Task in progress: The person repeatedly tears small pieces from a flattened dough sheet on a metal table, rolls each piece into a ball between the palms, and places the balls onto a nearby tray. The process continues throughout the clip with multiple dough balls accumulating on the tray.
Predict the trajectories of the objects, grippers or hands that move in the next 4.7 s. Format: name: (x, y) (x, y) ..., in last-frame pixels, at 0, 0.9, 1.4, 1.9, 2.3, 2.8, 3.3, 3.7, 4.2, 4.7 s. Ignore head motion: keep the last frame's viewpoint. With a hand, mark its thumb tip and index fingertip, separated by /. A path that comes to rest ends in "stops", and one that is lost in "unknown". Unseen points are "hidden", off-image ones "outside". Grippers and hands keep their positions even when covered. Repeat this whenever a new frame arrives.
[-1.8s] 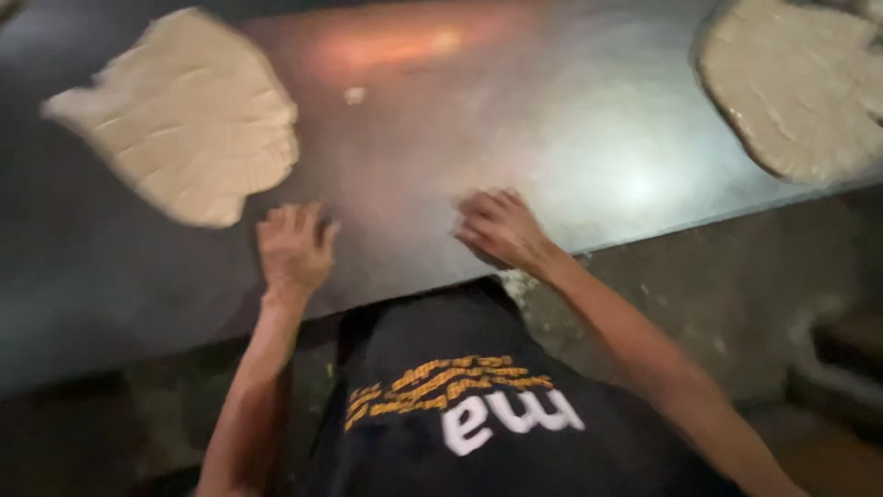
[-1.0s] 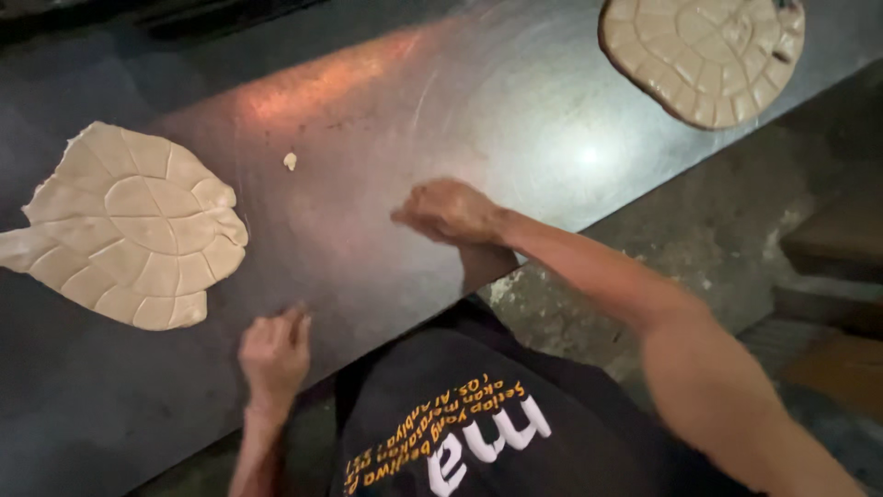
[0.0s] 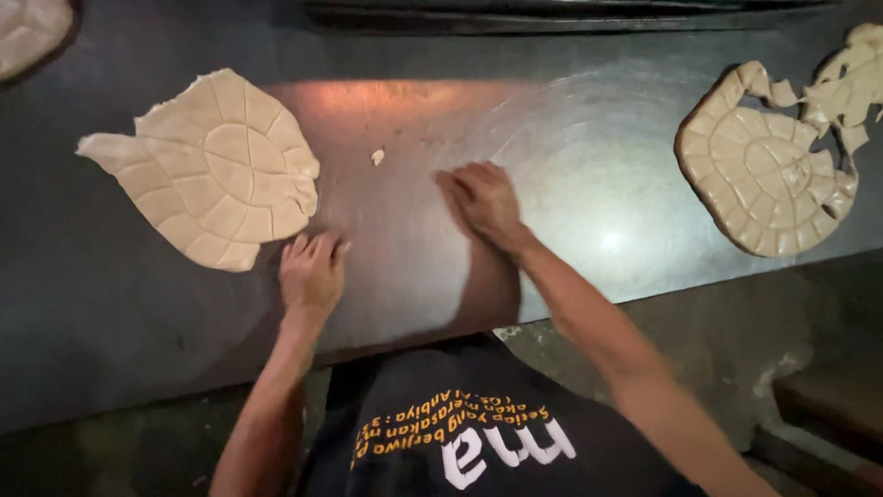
small dough ball: hidden hidden (367, 177) outside outside hidden hidden hidden hidden hidden
small dough piece: hidden hidden hidden hidden hidden hidden hidden (405, 244) (430, 280) (452, 314)
left hand: (344, 250)/(339, 241) (332, 319)/(329, 304) (367, 212)/(329, 177) (323, 306)/(296, 281) (319, 300)/(293, 272) (320, 280)/(292, 258) (316, 268)/(291, 248) (391, 253)/(375, 228) (377, 202)/(384, 203) (355, 269)/(342, 260)
right hand: (449, 187)/(456, 187) (479, 252)/(476, 239) (390, 186)/(369, 167) outside outside (358, 176)/(329, 151) (342, 173)/(320, 167) (414, 256)/(409, 237) (400, 246)/(389, 225) (459, 320)/(459, 310)

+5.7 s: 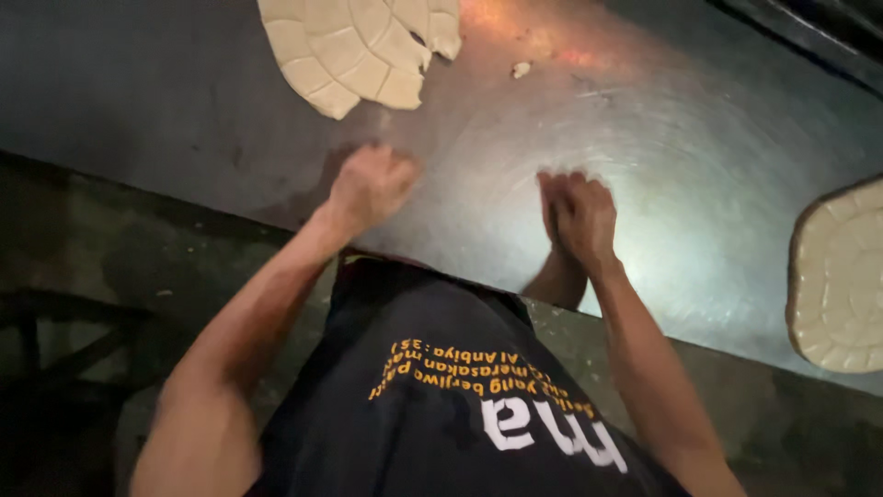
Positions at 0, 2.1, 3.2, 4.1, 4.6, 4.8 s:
small dough piece: hidden hidden (397, 116) (450, 190) (479, 229) (513, 264)
left hand: (426, 183)/(425, 173) (525, 195)/(533, 159) (366, 215)/(361, 204) (448, 131)/(465, 137) (476, 165)/(472, 155) (436, 182)/(433, 173)
right hand: (540, 178)/(545, 178) (847, 156)/(878, 125) (385, 118)/(406, 113) (463, 183)/(462, 154) (482, 232)/(472, 225) (522, 268)/(510, 259)

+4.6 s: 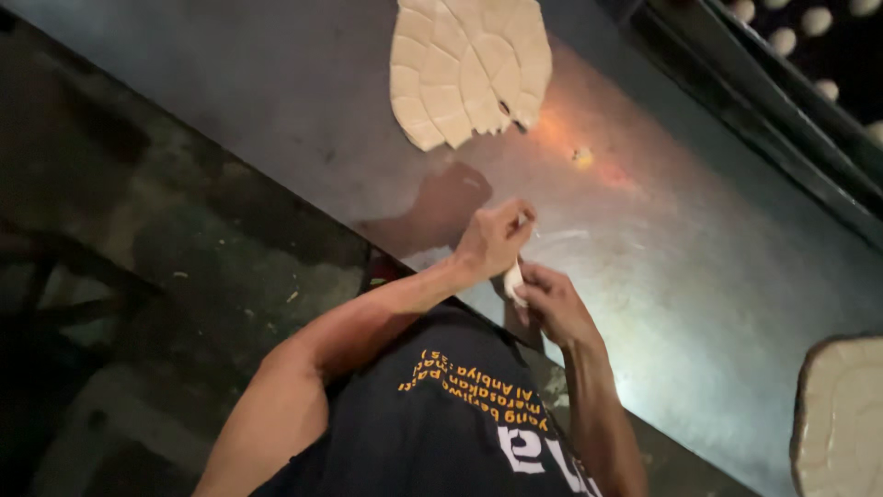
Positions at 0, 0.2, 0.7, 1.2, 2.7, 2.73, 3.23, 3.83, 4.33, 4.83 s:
small dough piece: (515, 283) (535, 328) hidden hidden (545, 214) (554, 207) hidden hidden hidden hidden
left hand: (529, 226)/(527, 217) (488, 232)/(489, 223) (482, 241)/(491, 226) (467, 267)/(470, 258) (541, 222)/(557, 184) (548, 218)/(562, 177) (474, 258)/(485, 226) (492, 242)/(500, 215) (502, 229)/(508, 208) (516, 224)/(517, 208)
right hand: (516, 287)/(509, 279) (542, 334)/(533, 323) (538, 256)/(535, 251) (522, 263)/(520, 254) (536, 245)/(540, 213) (551, 233)/(555, 204) unknown

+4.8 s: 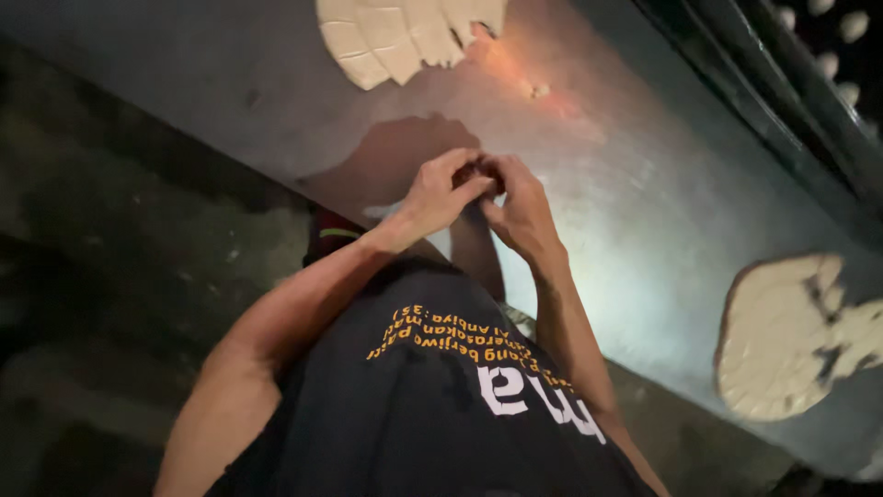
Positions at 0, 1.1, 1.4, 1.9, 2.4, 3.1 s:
left hand: (480, 169)/(480, 151) (424, 167)/(430, 150) (418, 186)/(428, 172) (423, 176)/(436, 161) (418, 182)/(426, 169) (428, 156)/(430, 144)
right hand: (480, 191)/(489, 166) (529, 141)/(530, 128) (515, 121)/(521, 113) (476, 186)/(472, 184) (490, 184)/(488, 177) (499, 151)/(503, 137)

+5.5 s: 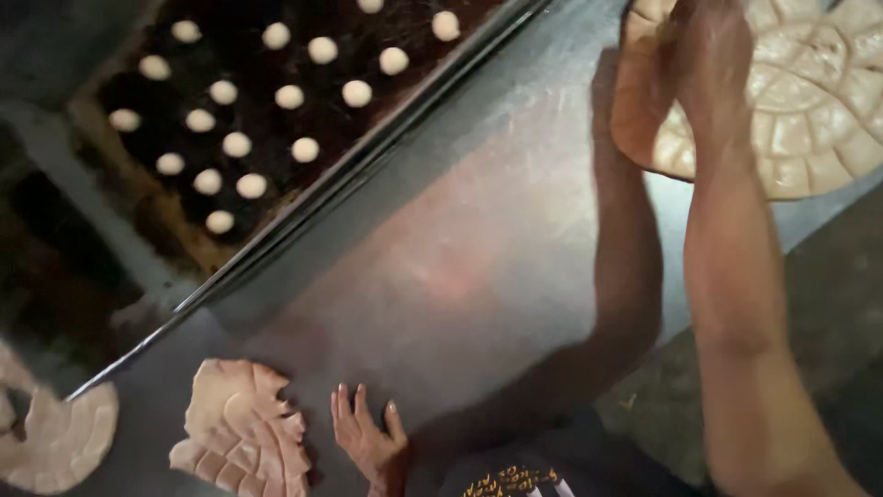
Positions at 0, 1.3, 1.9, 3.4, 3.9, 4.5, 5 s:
small dough ball: hidden outside hidden (478, 399) hidden hidden hidden
left hand: (389, 403)/(358, 387) (376, 401)/(370, 398) (406, 449)/(396, 442) (389, 493)/(379, 480) unknown
right hand: (666, 40)/(654, 30) (451, 495)/(437, 485) (460, 421)/(448, 420) (489, 375)/(481, 364) unknown

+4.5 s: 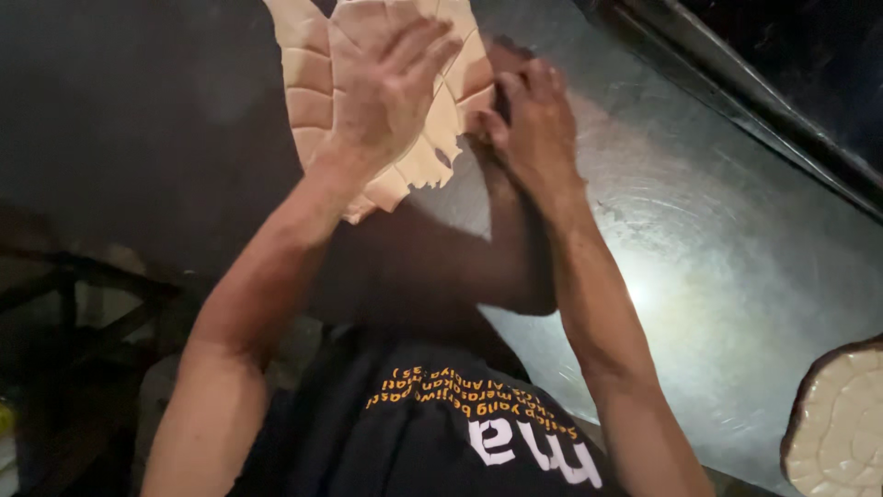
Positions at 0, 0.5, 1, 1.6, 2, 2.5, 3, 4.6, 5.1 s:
small dough piece: hidden (501, 237) (448, 271) (389, 400) (409, 339) (429, 276) hidden hidden hidden
left hand: (433, 71)/(457, 34) (474, 160)/(481, 120) (453, 231)/(457, 221) (395, 214)/(388, 203) (396, 235)/(385, 225) (382, 237)/(374, 228) (415, 247)/(412, 237) (384, 271)/(388, 263) (412, 262)/(412, 257)
right hand: (483, 114)/(502, 82) (502, 242)/(509, 231) (460, 288)/(458, 259) (406, 389)/(398, 381) (432, 175)/(421, 158) (439, 264)/(444, 253) (507, 282)/(511, 276) (507, 280)/(505, 279) unknown

